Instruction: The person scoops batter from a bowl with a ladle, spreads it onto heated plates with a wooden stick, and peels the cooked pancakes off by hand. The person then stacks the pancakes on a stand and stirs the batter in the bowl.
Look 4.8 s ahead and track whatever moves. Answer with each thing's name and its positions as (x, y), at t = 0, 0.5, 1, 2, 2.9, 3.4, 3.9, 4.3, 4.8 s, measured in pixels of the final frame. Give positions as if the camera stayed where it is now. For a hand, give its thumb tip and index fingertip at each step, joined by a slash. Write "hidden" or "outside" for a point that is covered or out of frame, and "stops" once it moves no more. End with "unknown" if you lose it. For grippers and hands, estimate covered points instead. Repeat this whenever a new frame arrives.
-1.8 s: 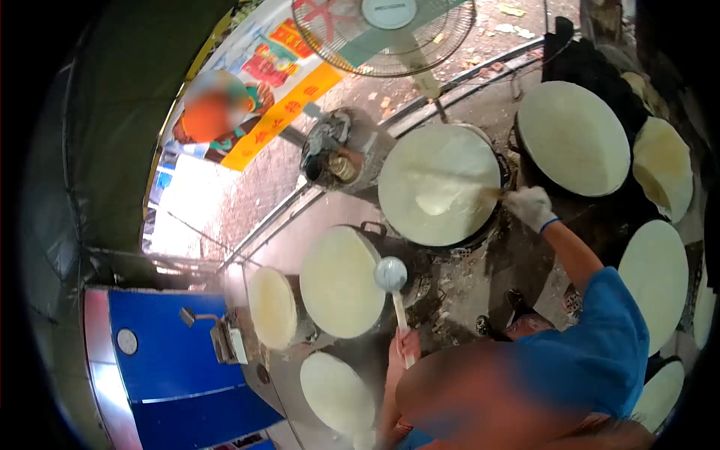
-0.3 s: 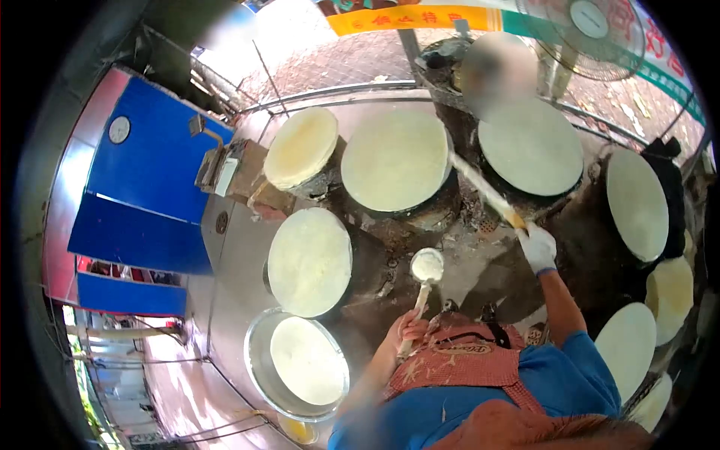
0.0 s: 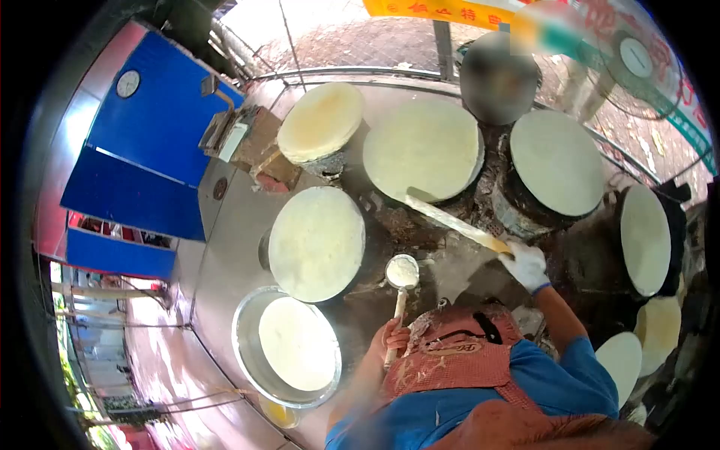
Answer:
metal ladle with wooden handle: (401, 295) (413, 305) (402, 314) (364, 315) (303, 374) (271, 404) (186, 434) (232, 381) (408, 213)
flat wooden spreading stick: (458, 225) (394, 221) (336, 62) (353, 70) (290, 335) (294, 365) (210, 372) (292, 341) (504, 210)
thin round pancake: (422, 150) (422, 150) (404, 85) (317, 119) stops
left hand: (397, 317)/(393, 330) (415, 331)/(424, 324) (411, 342)/(416, 332) (378, 331)/(379, 317) (325, 386)/(327, 385) (276, 406)/(279, 415) (221, 447)/(214, 441) (269, 410)/(264, 401) (406, 238)/(405, 242)
right hand: (501, 256)/(509, 245) (444, 182)/(442, 177) (411, 48)/(411, 42) (353, 89)/(354, 93) (295, 310)/(297, 303) (318, 358)/(321, 345) (260, 364)/(254, 353) (347, 346)/(352, 338) (548, 254)/(554, 248)

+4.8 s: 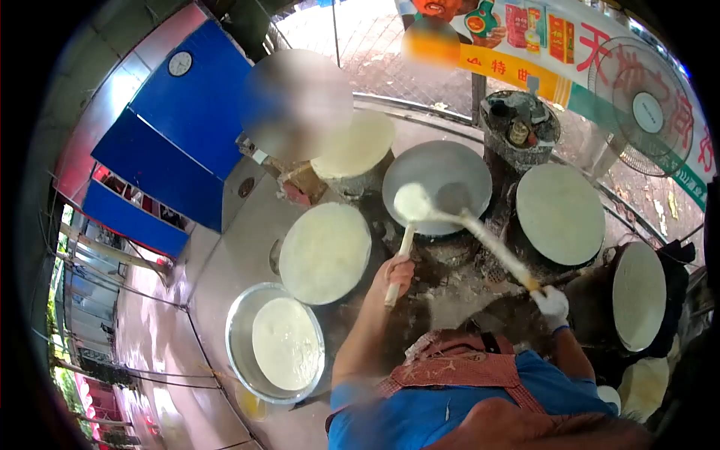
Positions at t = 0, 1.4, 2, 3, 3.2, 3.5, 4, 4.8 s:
metal ladle with wooden handle: (407, 234) (377, 229) (377, 238) (374, 296) (373, 301) (370, 308) (365, 319) (336, 328)
flat wooden spreading stick: (497, 249) (450, 166) (433, 173) (431, 170) (443, 197) (428, 188) (437, 203) (453, 233)
left hand: (402, 255)/(401, 259) (373, 266)/(368, 246) (383, 276)/(372, 258) (392, 324)/(379, 314) (393, 328)/(380, 320) (394, 339)/(380, 331) (382, 353)/(368, 341) (339, 368)/(339, 351)
right hand: (532, 294)/(540, 290) (470, 196)/(469, 196) (473, 196)/(475, 198) (472, 173)/(476, 176) (489, 187)/(489, 189) (475, 181)/(480, 183) (491, 191)/(493, 192) (457, 272)/(462, 269)

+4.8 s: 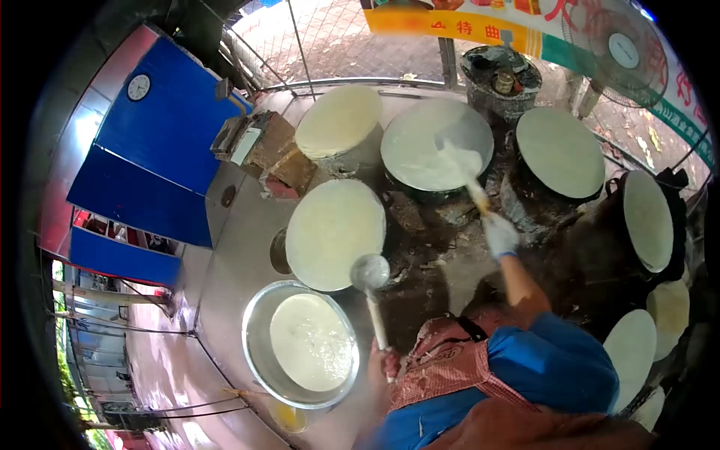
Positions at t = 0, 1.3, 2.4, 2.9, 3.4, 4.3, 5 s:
metal ladle with wooden handle: (375, 306) (420, 254) (394, 249) (410, 164) (422, 206) (565, 288) (593, 236)
flat wooden spreading stick: (469, 182) (487, 165) (473, 119) (493, 134) (458, 178) (648, 326) (630, 224)
left hand: (389, 350)/(383, 331) (423, 286)/(426, 295) (398, 281)/(397, 292) (424, 178)/(417, 181) (417, 227)/(415, 238) (548, 289)/(542, 294) (578, 236)/(574, 239)
right hand: (482, 220)/(485, 218) (510, 187)/(512, 190) (496, 150)/(497, 150) (517, 169)/(523, 174) (501, 221)/(506, 217) (620, 358)/(617, 363) (649, 268)/(653, 261)

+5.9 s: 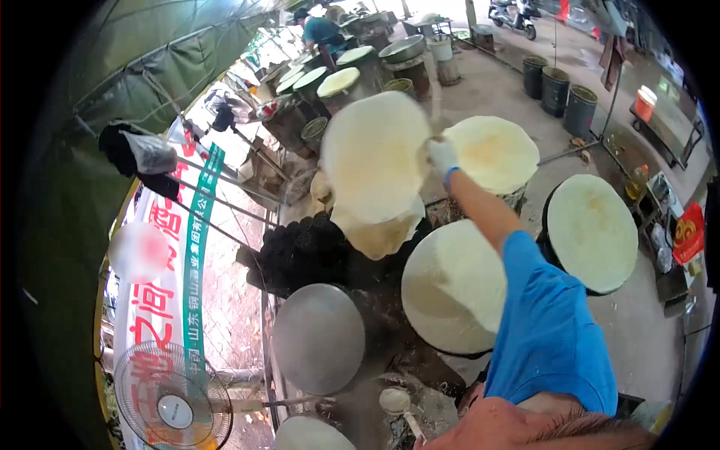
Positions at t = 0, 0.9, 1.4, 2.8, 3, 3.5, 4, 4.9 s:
metal ladle with wooden handle: (407, 416) (466, 439) hidden hidden hidden outside (284, 344) (306, 418)
flat wooden spreading stick: (434, 112) (569, 444) hidden hidden hidden (397, 367) (336, 323) (298, 349)
thin round pancake: (375, 155) (472, 164) stops
left hand: (415, 407)/(420, 409) (492, 443)/(493, 441) unknown
right hand: (431, 142)/(429, 141) (448, 226)/(445, 227) outside unknown

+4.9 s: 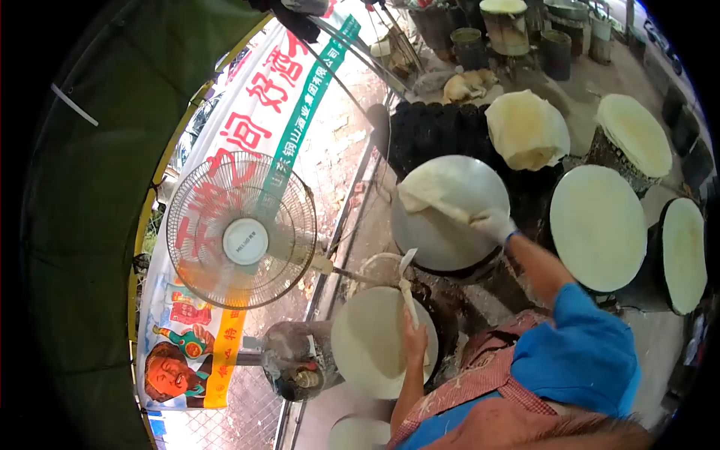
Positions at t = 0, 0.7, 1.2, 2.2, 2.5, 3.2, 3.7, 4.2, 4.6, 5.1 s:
metal ladle with wooden handle: (407, 290) (415, 299) (415, 326) (427, 351) (415, 359) (409, 388) (411, 367) (435, 344) (426, 361) (414, 367)
flat wooden spreading stick: (444, 207) (454, 213) (457, 189) (428, 216) (519, 230) (471, 275) (490, 257) (483, 176) (466, 225) (493, 165)
left hand: (423, 325)/(409, 310) (437, 331)/(417, 318) (445, 355)/(422, 346) (457, 372)/(430, 367) (444, 391)/(423, 382) (436, 419)/(414, 404) (431, 403)/(428, 392) (443, 380)/(450, 384) (435, 388)/(439, 399) (427, 389)/(427, 399)
right hand: (481, 224)/(480, 221) (495, 208)/(495, 210) (485, 182)/(488, 185) (475, 192)/(473, 193) (571, 211)/(568, 214) (497, 297)/(498, 289) (518, 273)/(519, 270) (509, 207)/(510, 202) (503, 231)/(501, 229) (515, 204)/(514, 201)

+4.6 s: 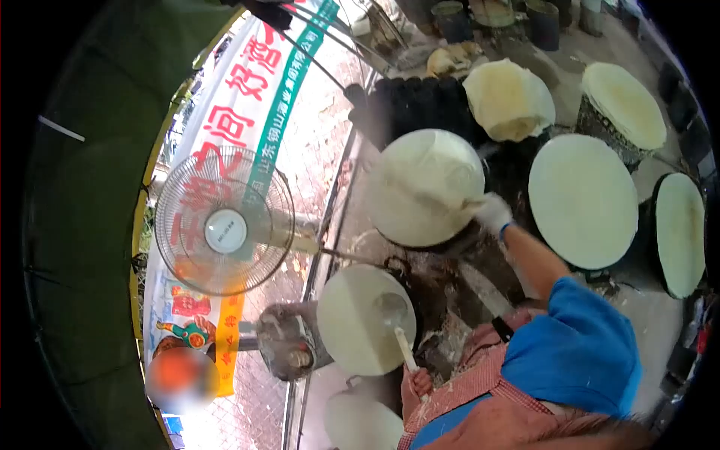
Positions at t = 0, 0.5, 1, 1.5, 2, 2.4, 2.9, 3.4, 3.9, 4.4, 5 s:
metal ladle with wooden handle: (401, 337) (392, 343) (388, 254) (403, 292) (472, 337) (558, 339) (612, 318) (614, 337) (577, 361) (601, 349) (602, 325)
flat wooden spreading stick: (433, 200) (463, 137) (447, 185) (456, 240) (486, 258) (668, 229) hidden (697, 165) hidden hidden (622, 125)
thin round pancake with browned patch: (679, 234) (679, 234) (679, 234) (679, 234) (679, 234) (679, 234) (679, 234) (687, 237) hidden (692, 126) (622, 104)
left hand: (411, 365)/(415, 376) (405, 365)/(405, 376) (399, 272)/(398, 282) (419, 300)/(423, 307) (469, 364)/(469, 386) (543, 361)/(537, 379) (603, 344)/(598, 363) (603, 366)/(610, 370) (564, 387)/(572, 389) (597, 367)/(595, 385) (602, 340)/(602, 356)
right hand: (471, 205)/(471, 202) (488, 176)/(488, 173) (503, 197)/(507, 195) (503, 268)/(506, 261) (530, 272)/(532, 269) (666, 293)/(667, 296) unknown

